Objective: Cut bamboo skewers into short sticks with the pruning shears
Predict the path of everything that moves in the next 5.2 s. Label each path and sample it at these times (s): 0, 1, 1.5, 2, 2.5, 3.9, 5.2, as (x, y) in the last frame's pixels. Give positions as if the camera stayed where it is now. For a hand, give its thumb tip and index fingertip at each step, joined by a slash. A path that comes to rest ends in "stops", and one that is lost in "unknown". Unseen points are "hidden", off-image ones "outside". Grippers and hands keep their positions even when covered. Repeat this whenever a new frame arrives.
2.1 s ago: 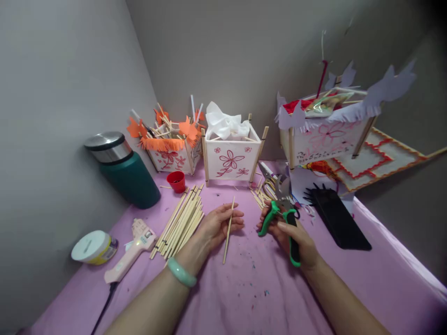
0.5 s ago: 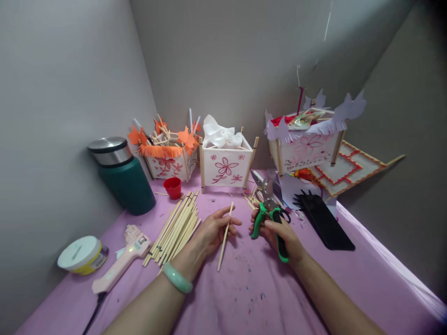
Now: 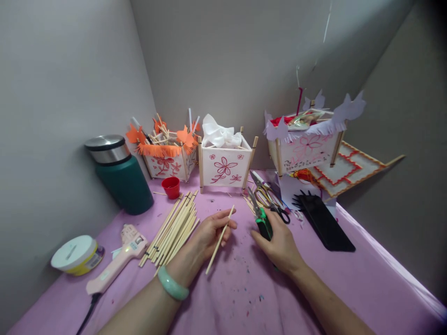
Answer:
green-handled pruning shears: (261, 218) (253, 224) (253, 231) stops
bamboo skewer: (221, 239) (220, 244) (224, 246) stops
left hand: (233, 222)/(235, 210) (234, 225)/(235, 219) (238, 225)/(239, 225) (243, 225)/(239, 228) (240, 231)/(237, 226) (243, 234)/(240, 230) (239, 228)/(236, 227)
right hand: (253, 228)/(258, 208) (250, 237)/(252, 221) (252, 245)/(252, 222) (257, 248)/(252, 222) (261, 252)/(254, 238) (258, 251)/(253, 221) (259, 252)/(253, 222)

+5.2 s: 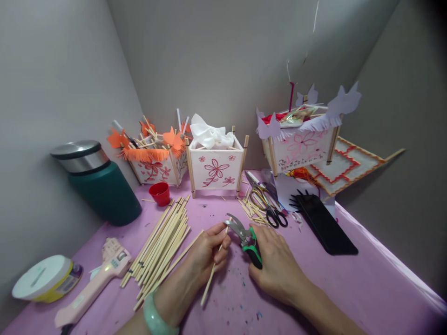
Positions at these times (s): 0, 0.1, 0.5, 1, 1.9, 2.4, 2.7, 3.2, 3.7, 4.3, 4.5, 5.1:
left hand: (232, 237)/(229, 237) (232, 238)/(228, 238) (231, 238)/(228, 236) (231, 239)/(230, 233) (231, 238)/(231, 231) (232, 235)/(229, 231) (231, 234)/(229, 231) (234, 235)/(230, 233) (233, 237)/(230, 234) (233, 238)/(234, 226) (234, 238)/(235, 228) (231, 235)/(229, 228)
right hand: (255, 262)/(249, 228) (256, 262)/(249, 228) (257, 262)/(249, 241) (255, 259)/(248, 228) (254, 259)/(248, 228) (255, 261)/(249, 230) (256, 259)/(247, 234) (255, 262)/(251, 225) (257, 261)/(251, 243) (254, 260)/(248, 228) (257, 261)/(249, 231) (256, 259)/(248, 235)

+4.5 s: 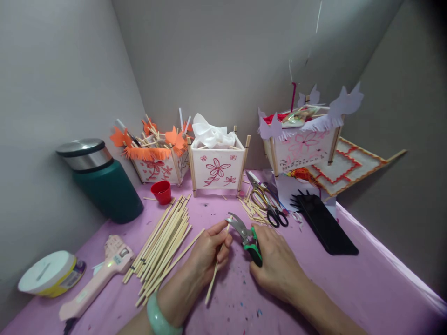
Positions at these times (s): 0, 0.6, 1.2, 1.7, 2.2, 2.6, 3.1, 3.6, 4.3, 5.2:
green-handled pruning shears: (250, 240) (249, 239) (261, 233) (262, 234) (280, 224) (274, 232) (264, 229) (257, 235) stops
bamboo skewer: (218, 262) (216, 260) (223, 246) (232, 226) (247, 254) (242, 261) (229, 251) (224, 254) (225, 255) (223, 252)
left hand: (235, 236)/(236, 226) (232, 233)/(230, 226) (227, 221)/(228, 221) (225, 221)/(226, 220) (252, 253)/(251, 252) (253, 251)/(257, 240) (239, 239)/(241, 232) (239, 238)/(241, 232) (240, 241)/(240, 241) (237, 236)/(237, 236)
right hand: (257, 259)/(250, 229) (256, 257)/(248, 234) (254, 249)/(251, 235) (255, 250)/(252, 236) (267, 228)/(266, 225) (259, 237)/(262, 226) (258, 244)/(260, 233) (259, 252)/(253, 231) (262, 257)/(257, 241) (263, 254)/(255, 232)

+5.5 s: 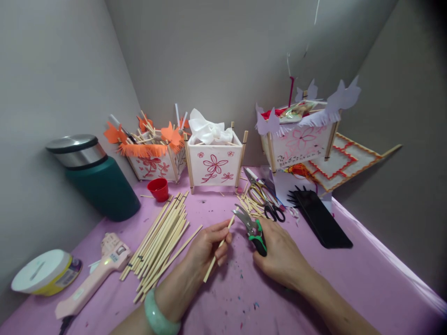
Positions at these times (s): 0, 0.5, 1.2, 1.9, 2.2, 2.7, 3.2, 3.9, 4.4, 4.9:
green-handled pruning shears: (254, 232) (255, 232) (254, 231) (256, 233) (255, 232) (255, 231) (255, 231) (256, 231) (255, 232) (265, 227)
bamboo skewer: (219, 248) (220, 245) (219, 243) (221, 248) (220, 247) (220, 246) (220, 246) (219, 246) (220, 247) (216, 227)
left hand: (233, 231)/(237, 227) (233, 231)/(232, 236) (233, 231)/(230, 231) (236, 234)/(235, 241) (233, 231)/(238, 223) (232, 232)/(236, 227) (234, 232)/(236, 234) (232, 232)/(237, 227) (233, 233)/(238, 232) (221, 221)/(225, 213)
right hand: (260, 250)/(250, 226) (259, 247)/(257, 239) (256, 248)/(252, 228) (261, 249)/(257, 240) (259, 248)/(253, 228) (259, 246)/(254, 237) (259, 247)/(252, 233) (259, 247)/(253, 233) (259, 249)/(251, 229) (256, 242)/(253, 221)

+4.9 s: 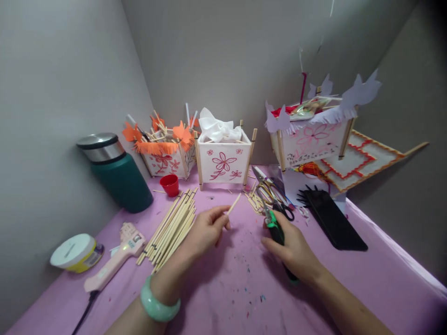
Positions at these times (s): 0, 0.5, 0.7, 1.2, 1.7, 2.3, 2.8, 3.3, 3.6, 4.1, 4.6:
green-handled pruning shears: (272, 223) (277, 218) (275, 221) (257, 233) stops
bamboo skewer: (223, 221) (191, 230) (192, 226) (212, 235) (214, 237) (215, 238) (218, 239) (217, 239) (217, 238) (217, 239) (221, 240)
bamboo skewer: hidden (193, 241) (198, 246) (219, 250) (220, 254) (220, 256) (222, 257) (220, 257) (220, 257) (221, 257) (223, 259)
left hand: (229, 215)/(232, 208) (196, 231)/(194, 236) (208, 223)/(205, 231) (233, 225)/(232, 219) (238, 228)/(237, 220) (238, 229)/(241, 229) (241, 230)/(242, 227) (238, 231)/(240, 228) (239, 231)/(239, 234) (239, 230)/(241, 227) (243, 232)/(245, 234)
right hand: (262, 237)/(260, 217) (266, 228)/(264, 213) (265, 232)/(262, 215) (257, 245)/(253, 226) (258, 250)/(255, 239) (261, 254)/(257, 243) (260, 255)/(256, 242) (261, 255)/(258, 244) (260, 254)/(259, 243) (262, 253)/(258, 242) (257, 248)/(255, 223)

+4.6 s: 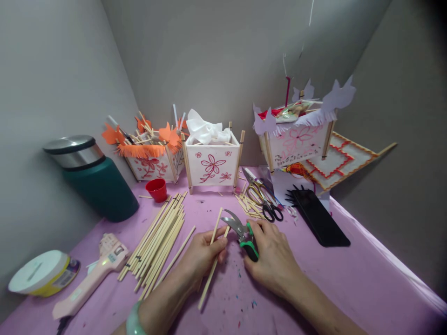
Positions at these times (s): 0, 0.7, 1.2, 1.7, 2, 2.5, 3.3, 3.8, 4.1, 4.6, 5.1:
green-handled pruning shears: (246, 237) (246, 237) (253, 231) (248, 238) stops
left hand: (233, 237)/(235, 238) (233, 237)/(235, 235) (232, 235)/(234, 230) (235, 234)/(236, 237) (233, 236)/(236, 235) (232, 234)/(232, 225) (234, 234)/(237, 229) (233, 235)/(236, 232) (233, 235)/(235, 232) (236, 235)/(237, 235) (232, 236)/(232, 241)
right hand: (248, 252)/(245, 226) (249, 246)/(246, 231) (254, 244)/(249, 220) (250, 252)/(246, 224) (254, 248)/(249, 240) (252, 252)/(246, 225) (252, 250)/(247, 221) (253, 251)/(248, 236) (255, 250)/(251, 244) (252, 253)/(247, 233) (256, 250)/(253, 245)

